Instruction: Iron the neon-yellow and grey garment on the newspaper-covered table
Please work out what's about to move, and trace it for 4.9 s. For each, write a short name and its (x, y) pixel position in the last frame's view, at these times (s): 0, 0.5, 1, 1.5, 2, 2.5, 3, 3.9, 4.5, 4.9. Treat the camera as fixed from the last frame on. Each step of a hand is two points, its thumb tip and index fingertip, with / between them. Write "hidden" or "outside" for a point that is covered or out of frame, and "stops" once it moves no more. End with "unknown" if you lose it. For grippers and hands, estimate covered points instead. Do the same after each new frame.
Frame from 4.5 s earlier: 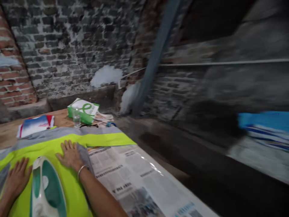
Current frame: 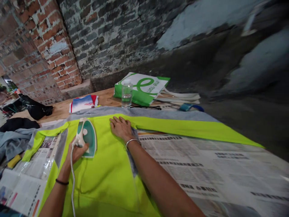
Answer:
white and teal clothes iron: (86, 139) (91, 171) (91, 143) (105, 163) (98, 145) (97, 152) (103, 155) (84, 141) (75, 135) (70, 172)
left hand: (87, 144)/(84, 136) (89, 185)/(85, 161) (94, 149)/(91, 140) (106, 175)/(99, 154) (102, 153)/(97, 141) (100, 161)/(96, 147) (104, 164)/(100, 149) unknown
right hand: (112, 123)/(110, 120) (111, 125)/(110, 119) (129, 159)/(128, 146) (131, 159)/(128, 146) stops

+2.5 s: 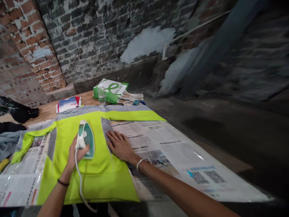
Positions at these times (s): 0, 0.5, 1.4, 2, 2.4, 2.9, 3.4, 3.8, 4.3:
white and teal clothes iron: (85, 140) (89, 141) (74, 134) (66, 131) (65, 160) (62, 129) (71, 142) (74, 130) (85, 133)

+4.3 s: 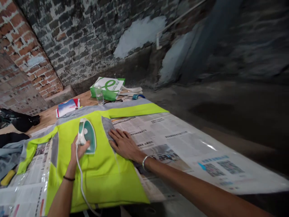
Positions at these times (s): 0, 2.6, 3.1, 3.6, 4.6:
white and teal clothes iron: (86, 136) (72, 155) (68, 154) stops
left hand: (88, 141)/(85, 137) (71, 160)/(67, 154) stops

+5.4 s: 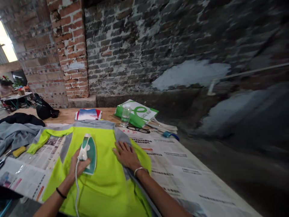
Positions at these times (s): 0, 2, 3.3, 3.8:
white and teal clothes iron: (88, 154) (83, 142) (84, 152) (98, 133)
left hand: (89, 159)/(87, 152) (84, 146)/(81, 144) (87, 157)/(85, 152) (100, 135)/(97, 134)
right hand: (115, 149)/(116, 143) (113, 149)/(115, 143) (104, 167)/(103, 157) (109, 147)/(113, 141)

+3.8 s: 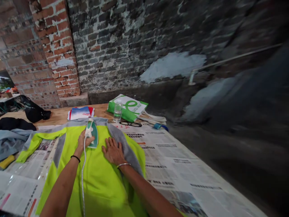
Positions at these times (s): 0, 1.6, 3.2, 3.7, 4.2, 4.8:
white and teal clothes iron: (91, 133) (81, 134) (83, 161) (73, 138) (56, 168) (69, 138)
left hand: (93, 135)/(90, 134) (83, 134)/(80, 134) (81, 170)/(76, 161) (75, 141)/(71, 140) (55, 177)/(50, 169) (70, 137)/(68, 139)
right hand: (104, 146)/(106, 139) (103, 140)/(103, 134) (108, 142)/(109, 134) (108, 142)/(109, 136) stops

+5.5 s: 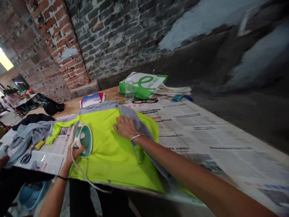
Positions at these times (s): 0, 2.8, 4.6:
white and teal clothes iron: (83, 140) hidden (111, 143)
right hand: (113, 127)/(115, 121) (125, 128)/(123, 124) (127, 127)/(123, 123)

